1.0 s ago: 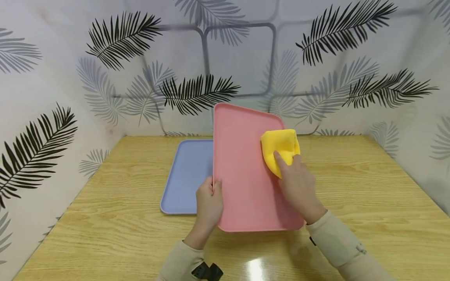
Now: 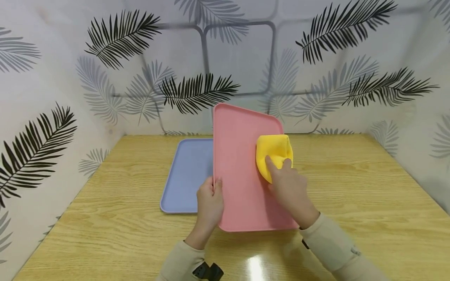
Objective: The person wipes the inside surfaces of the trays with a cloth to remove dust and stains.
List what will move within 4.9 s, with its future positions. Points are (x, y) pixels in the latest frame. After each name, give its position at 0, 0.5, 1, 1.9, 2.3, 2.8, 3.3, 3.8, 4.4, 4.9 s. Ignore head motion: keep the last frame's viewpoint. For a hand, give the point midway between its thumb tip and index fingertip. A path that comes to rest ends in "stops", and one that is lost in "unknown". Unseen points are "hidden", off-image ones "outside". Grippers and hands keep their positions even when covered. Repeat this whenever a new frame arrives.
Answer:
pink tray: (253, 169) (256, 169) (259, 167) (252, 163) (249, 162) (250, 162) (250, 163) (253, 163) (250, 162) (240, 158)
yellow cloth: (274, 155) (250, 155) (235, 158) (259, 156) (276, 155) (280, 158) (257, 161) (233, 165) (234, 166) (264, 159)
left hand: (223, 179) (223, 177) (223, 176) (217, 176) (216, 176) (218, 174) (219, 172) (220, 173) (217, 173) (211, 172)
right hand: (265, 168) (244, 169) (235, 171) (257, 170) (271, 167) (270, 169) (250, 174) (232, 179) (238, 179) (262, 172)

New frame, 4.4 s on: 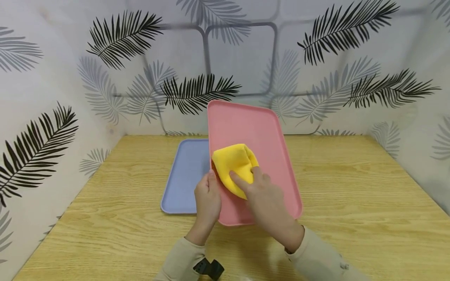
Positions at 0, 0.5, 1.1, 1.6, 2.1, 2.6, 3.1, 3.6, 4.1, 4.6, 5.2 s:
pink tray: (252, 162) (241, 158) (239, 157) (241, 159) (246, 159) (247, 158) (247, 157) (239, 155) stops
yellow cloth: (236, 167) (265, 160) (275, 162) (260, 166) (238, 169) (231, 172) (240, 175) (263, 169) (280, 168) (273, 168) (241, 171)
left hand: (219, 174) (212, 172) (211, 171) (213, 172) (215, 174) (216, 171) (214, 173) (209, 172) stops
right hand: (240, 179) (264, 172) (268, 173) (255, 177) (239, 180) (233, 184) (246, 186) (265, 181) (275, 178) (264, 181) (239, 186)

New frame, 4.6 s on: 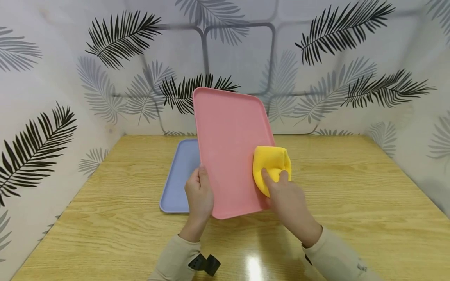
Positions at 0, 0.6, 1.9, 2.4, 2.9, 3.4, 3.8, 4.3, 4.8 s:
yellow cloth: (271, 167) (239, 170) (251, 171) (271, 166) (266, 167) (243, 172) (229, 179) (225, 181) (226, 185)
right hand: (263, 180) (238, 185) (253, 185) (265, 179) (258, 181) (239, 187) (229, 191) (226, 191) (227, 194)

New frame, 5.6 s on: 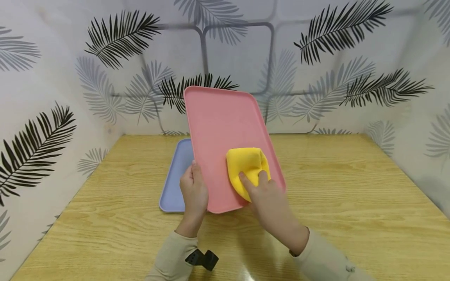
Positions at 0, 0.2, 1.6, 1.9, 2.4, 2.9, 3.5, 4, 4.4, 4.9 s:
yellow cloth: (247, 171) (259, 168) (261, 175) (249, 179) (228, 186) (225, 187) (235, 185) (262, 176) (271, 174) (279, 172)
right hand: (246, 184) (256, 181) (255, 192) (247, 199) (231, 206) (230, 205) (242, 203) (262, 195) (270, 192) (278, 188)

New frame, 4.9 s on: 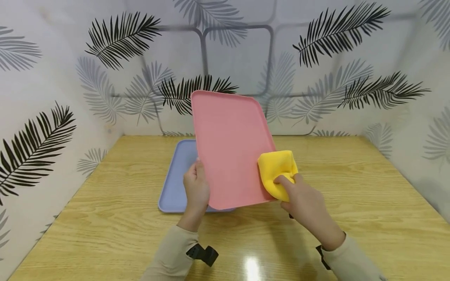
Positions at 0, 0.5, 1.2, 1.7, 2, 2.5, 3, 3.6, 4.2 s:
pink tray: (234, 150) (257, 161) (270, 169) (272, 169) (272, 171) (275, 171) (275, 172) (277, 172) hidden
yellow cloth: (278, 173) (296, 171) (313, 171) (314, 175) (315, 179) (319, 185) (322, 188) (333, 191) hidden
left hand: (206, 164) (226, 164) (237, 166) (240, 167) (241, 172) (246, 174) stops
right hand: (277, 189) (294, 185) (312, 184) (312, 187) (314, 190) (317, 195) (319, 198) (330, 199) unknown

